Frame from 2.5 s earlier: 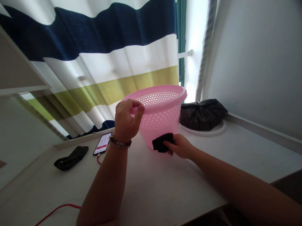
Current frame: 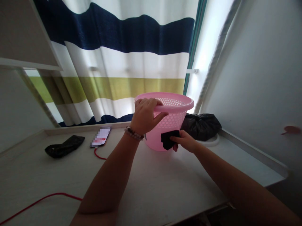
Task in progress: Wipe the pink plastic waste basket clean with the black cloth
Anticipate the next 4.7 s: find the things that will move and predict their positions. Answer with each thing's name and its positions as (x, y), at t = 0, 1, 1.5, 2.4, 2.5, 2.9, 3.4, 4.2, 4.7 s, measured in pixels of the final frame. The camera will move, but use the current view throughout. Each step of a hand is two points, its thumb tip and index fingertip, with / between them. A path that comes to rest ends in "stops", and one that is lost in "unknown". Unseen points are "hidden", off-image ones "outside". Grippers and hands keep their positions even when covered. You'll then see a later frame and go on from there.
pink plastic waste basket: (163, 120) (167, 119) (166, 119) (166, 118) (167, 118) (171, 117) (171, 115) (174, 114) (172, 117)
black cloth: (169, 139) (167, 145) (167, 147) (170, 145) (170, 144) (173, 135) (171, 136) (179, 133) (174, 146)
left hand: (169, 114)/(162, 106) (168, 114)/(161, 106) (168, 114)/(162, 106) (168, 116)/(163, 106) (168, 115)/(162, 106) (167, 114)/(163, 105) (166, 113)/(163, 105) (166, 114)/(161, 109) (163, 112)/(156, 108)
right hand: (170, 138)/(168, 141) (169, 144)/(169, 148) (169, 144)/(167, 147) (170, 144)/(169, 147) (170, 144)/(169, 148) (175, 134)/(175, 141) (175, 137)/(174, 140) (181, 134)/(179, 137) (176, 147)/(178, 151)

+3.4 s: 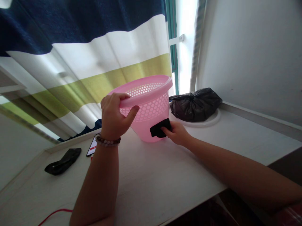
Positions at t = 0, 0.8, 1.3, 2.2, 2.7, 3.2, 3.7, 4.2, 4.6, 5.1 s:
pink plastic waste basket: (145, 109) (146, 107) (144, 111) (144, 114) (144, 114) (144, 113) (146, 113) (144, 112) (144, 113) (142, 114)
black cloth: (159, 129) (166, 124) (166, 138) (169, 139) (167, 134) (170, 132) (170, 126) (168, 135) (169, 125) (170, 124)
left hand: (138, 108)/(130, 99) (136, 109)/(127, 106) (130, 108)/(121, 105) stops
right hand: (163, 129)/(164, 131) (167, 124)/(168, 128) (169, 138)/(172, 141) (172, 139)/(173, 142) (169, 134)/(166, 136) (172, 130)/(170, 134) (173, 122)/(172, 127) (173, 135)/(171, 136) (170, 127)/(172, 123) (174, 124)/(172, 120)

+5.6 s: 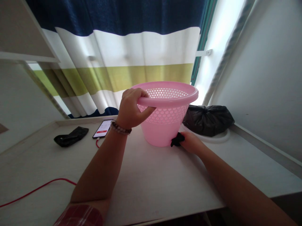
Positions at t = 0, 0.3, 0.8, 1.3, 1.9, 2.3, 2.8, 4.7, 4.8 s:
pink plastic waste basket: (162, 113) (162, 113) (161, 112) (159, 113) (163, 112) (168, 112) (168, 111) (170, 113) (170, 113)
black cloth: (177, 139) (178, 138) (177, 131) (175, 134) (177, 140) (189, 125) (177, 138) hidden (180, 140)
right hand: (180, 143)/(177, 142) (180, 140)/(177, 139) (181, 134)/(179, 132) (177, 136)/(176, 134) (181, 142)/(177, 140) (191, 128)/(190, 123) (181, 139)/(178, 137) unknown

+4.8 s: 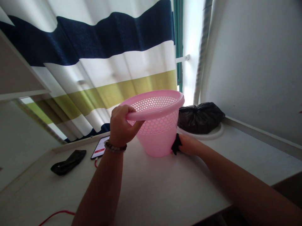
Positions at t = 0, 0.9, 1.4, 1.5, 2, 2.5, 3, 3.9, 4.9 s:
pink plastic waste basket: (156, 122) (155, 123) (155, 123) (155, 123) (155, 124) (154, 123) (149, 123) stops
black cloth: (176, 144) (176, 144) (176, 144) (176, 144) (176, 144) (176, 143) (169, 147) stops
right hand: (180, 147)/(172, 141) (180, 147)/(172, 142) (180, 148)/(171, 142) (180, 147)/(172, 142) (180, 147)/(171, 142) (180, 144)/(174, 141) (174, 146)/(170, 144) (171, 149)/(171, 148) (176, 140)/(174, 141)

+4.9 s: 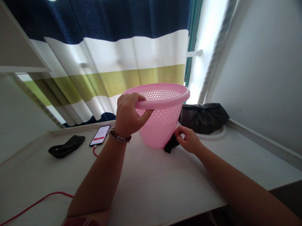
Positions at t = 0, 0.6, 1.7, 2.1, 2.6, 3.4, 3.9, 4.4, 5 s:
black cloth: (171, 143) (172, 142) (176, 133) (184, 132) (183, 136) (180, 138) (177, 135) (173, 134) (178, 131)
left hand: (152, 109)/(145, 104) (152, 108)/(145, 104) (148, 111)/(146, 98) (175, 138)/(174, 136) (178, 138)/(174, 137) (179, 144)/(176, 137) (168, 148)/(168, 146) (160, 147)/(159, 147) (161, 144)/(159, 143)
right hand: (179, 137)/(177, 137) (171, 145)/(176, 142) (184, 126)/(179, 124) (187, 124)/(183, 124) (182, 131)/(177, 130) (190, 125)/(185, 128) (199, 117)/(194, 119) (198, 117)/(196, 121) (208, 112)/(206, 115)

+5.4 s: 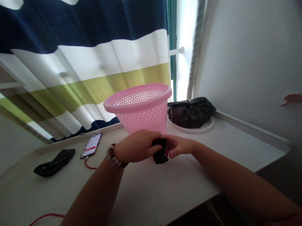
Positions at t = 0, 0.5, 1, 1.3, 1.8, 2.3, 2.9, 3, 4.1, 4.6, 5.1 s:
black cloth: (160, 151) (164, 156) (179, 116) (166, 135) (163, 134) (166, 146) (162, 141) (163, 145) (165, 140) (164, 139) (169, 147)
left hand: (160, 147)/(162, 144) (160, 154)/(170, 140) (146, 116)/(138, 98) (140, 111)/(132, 108) (134, 111)/(126, 113) stops
right hand: (173, 158)/(156, 146) (165, 154)/(160, 151) (181, 119)/(185, 120) (163, 137)/(168, 139) (166, 133)/(164, 134) (164, 147)/(168, 152) (163, 137)/(163, 141) (164, 141)/(165, 145) (165, 133)/(167, 138) (167, 133)/(169, 139) (167, 144)/(173, 148)

